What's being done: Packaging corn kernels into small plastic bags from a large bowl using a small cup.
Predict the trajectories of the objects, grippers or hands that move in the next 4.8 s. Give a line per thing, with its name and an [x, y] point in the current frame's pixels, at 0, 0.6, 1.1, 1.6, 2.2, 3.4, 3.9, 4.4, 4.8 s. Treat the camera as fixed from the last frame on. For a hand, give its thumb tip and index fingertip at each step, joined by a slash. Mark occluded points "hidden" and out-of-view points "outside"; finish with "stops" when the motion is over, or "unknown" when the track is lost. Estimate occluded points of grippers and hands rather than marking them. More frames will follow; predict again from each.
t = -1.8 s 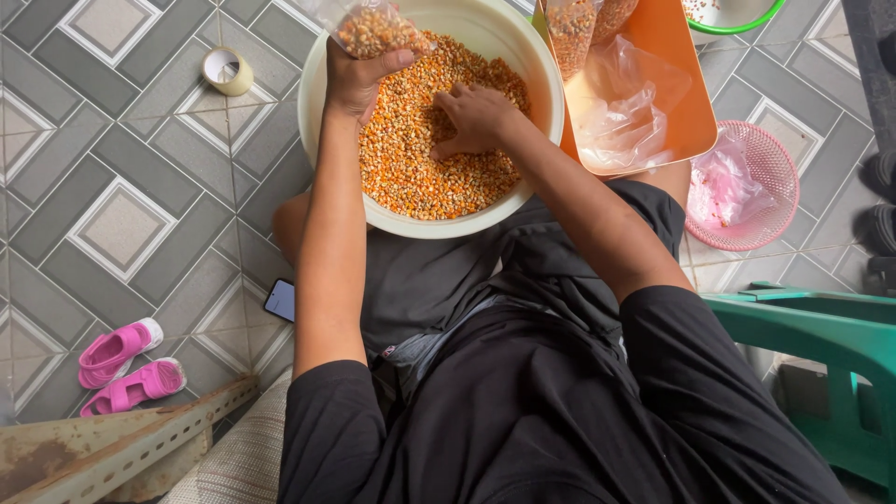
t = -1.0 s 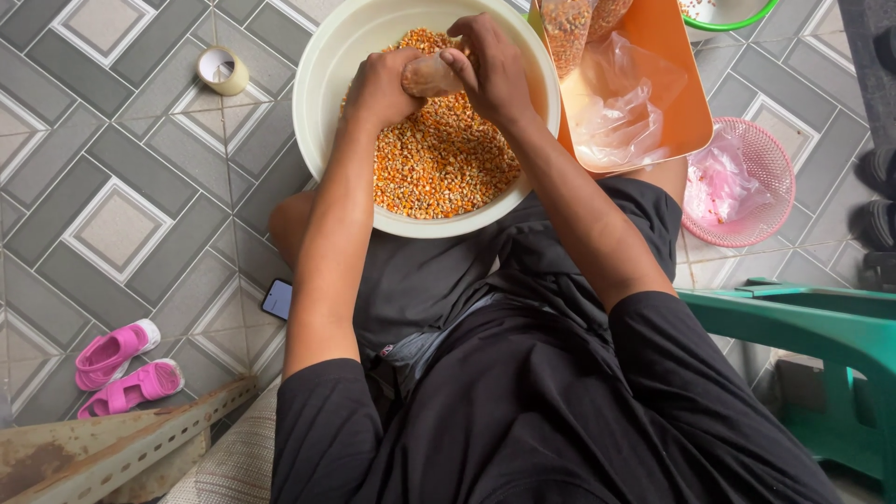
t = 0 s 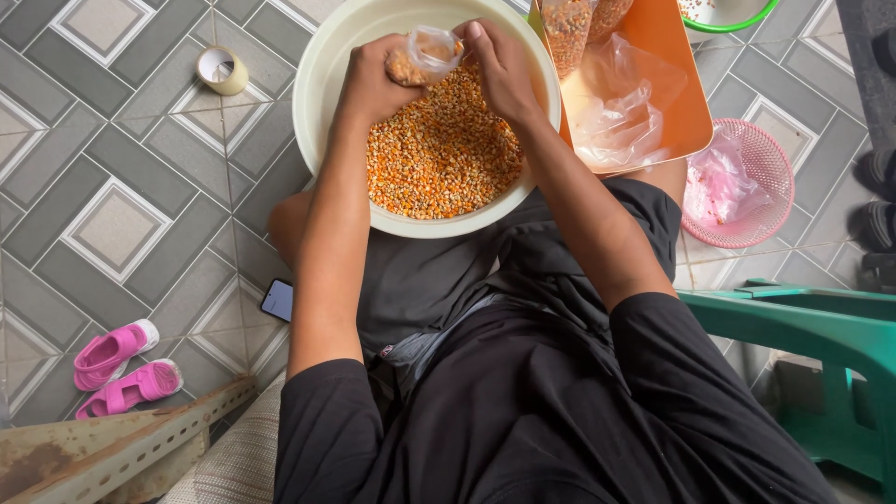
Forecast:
small clear plastic bag of corn kernels: [423, 57] [428, 60] [434, 66] [426, 58] [374, 31] [429, 66] [398, 45] [379, 35] [387, 36]
left hand: [430, 87]/[420, 54] [422, 90]/[420, 57] [414, 91]/[419, 65] [416, 89]/[413, 67] [408, 50]/[391, 23] [408, 85]/[410, 66] [427, 76]/[411, 39] [400, 36]/[386, 17] [418, 50]/[387, 46]
right hand: [469, 29]/[451, 47] [463, 50]/[458, 45] [447, 59]/[450, 21] [438, 66]/[459, 50] [421, 148]/[430, 82] [471, 34]/[479, 32] [492, 22]/[490, 38] [426, 150]/[444, 88] [437, 86]/[450, 84]

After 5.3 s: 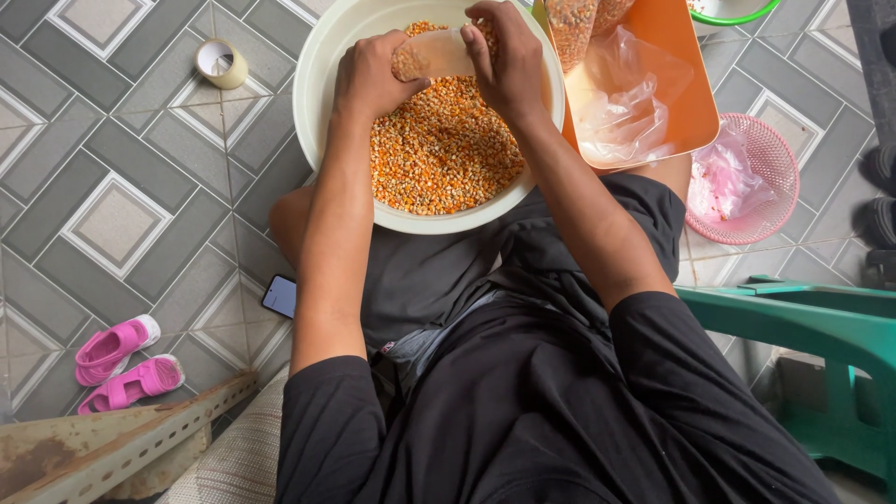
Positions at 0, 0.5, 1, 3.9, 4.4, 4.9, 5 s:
small clear plastic bag of corn kernels: [431, 55] [409, 33] [373, 23] [446, 55] [404, 44] [382, 36] [385, 37]
left hand: [429, 83]/[407, 53] [427, 59]/[400, 51] [402, 30]/[388, 11] [424, 77]/[422, 52] [423, 38]/[390, 42] [394, 19]/[364, 20] [387, 15]/[358, 15]
right hand: [467, 25]/[471, 18] [489, 16]/[495, 31] [423, 140]/[442, 102] [503, 16]/[507, 24] [469, 66]/[451, 51] [421, 144]/[426, 103] [429, 132]/[443, 110]

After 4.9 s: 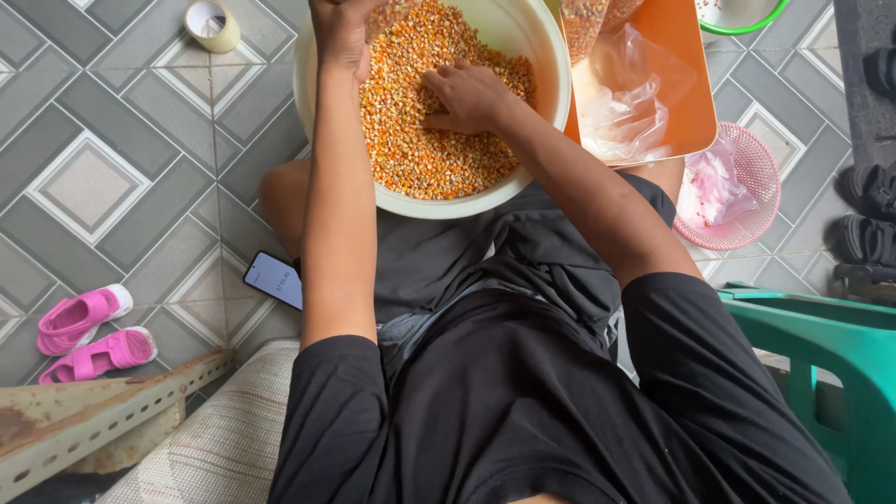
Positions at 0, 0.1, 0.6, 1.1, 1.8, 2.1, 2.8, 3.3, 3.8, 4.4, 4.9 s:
small clear plastic bag of corn kernels: [385, 10] [389, 11] [438, 18] [451, 32] [393, 2] outside [453, 34] [408, 2] outside [446, 18] [455, 33]
left hand: outside outside [435, 47]/[408, 11] [437, 61]/[431, 26] outside [423, 2]/outside [437, 63]/[435, 31] [441, 26]/outside [414, 4]/outside [434, 53]/[422, 22] [437, 60]/[433, 28]
right hand: [418, 127]/[425, 85] [426, 115]/[442, 94] outside/[505, 13] [499, 5]/outside [428, 126]/[451, 76] [445, 61]/[454, 60] [499, 4]/outside [483, 20]/[486, 18] [439, 115]/[448, 86] outside [518, 4]/outside

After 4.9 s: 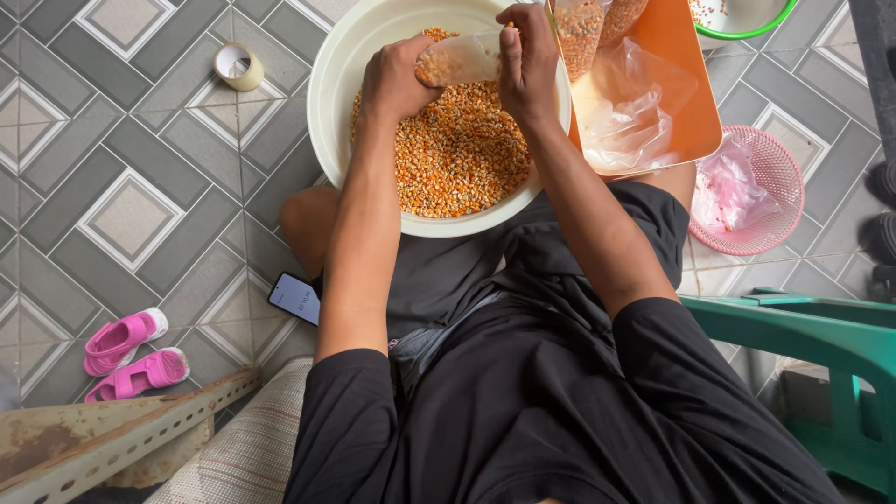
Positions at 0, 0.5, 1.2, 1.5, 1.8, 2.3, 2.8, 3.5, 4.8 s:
small clear plastic bag of corn kernels: [455, 60] [396, 28] [407, 31] [451, 51] [454, 60] [410, 29] [394, 31] [454, 62] [407, 32]
left hand: [442, 85]/[436, 57] [417, 38]/[407, 19] [437, 51]/[403, 38] [437, 80]/[431, 50] [439, 77]/[440, 56] [443, 48]/[421, 20] [414, 36]/[407, 15] [454, 89]/[445, 51] [441, 50]/[408, 33]
right hand: [510, 31]/[499, 25] [435, 141]/[454, 65] [477, 29]/[484, 40] [510, 14]/[507, 21] [495, 31]/[490, 25] [460, 70]/[469, 50] [438, 105]/[465, 103] [494, 31]/[494, 21] [471, 39]/[479, 46]

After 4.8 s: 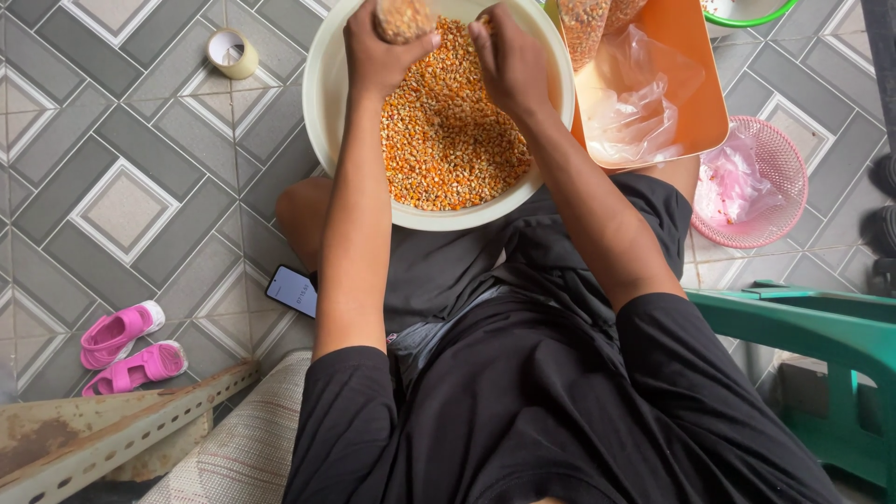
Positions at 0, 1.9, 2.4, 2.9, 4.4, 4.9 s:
small clear plastic bag of corn kernels: [405, 17] hidden hidden [444, 43] [457, 46] [450, 37]

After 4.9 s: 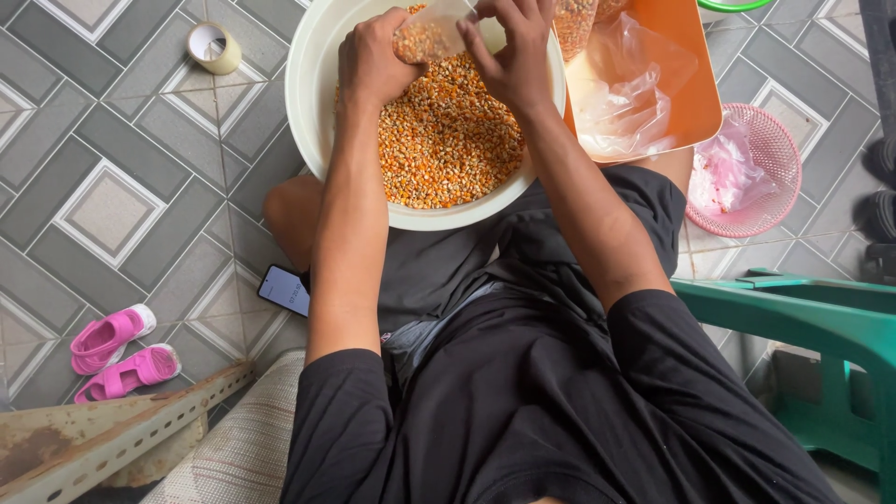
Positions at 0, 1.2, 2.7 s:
small clear plastic bag of corn kernels: [431, 34] [436, 33] [374, 13]
left hand: [425, 63]/[411, 36] [425, 55]/[415, 25] [399, 1]/outside
right hand: [462, 19]/[476, 24] [478, 14]/outside [409, 118]/[415, 55]

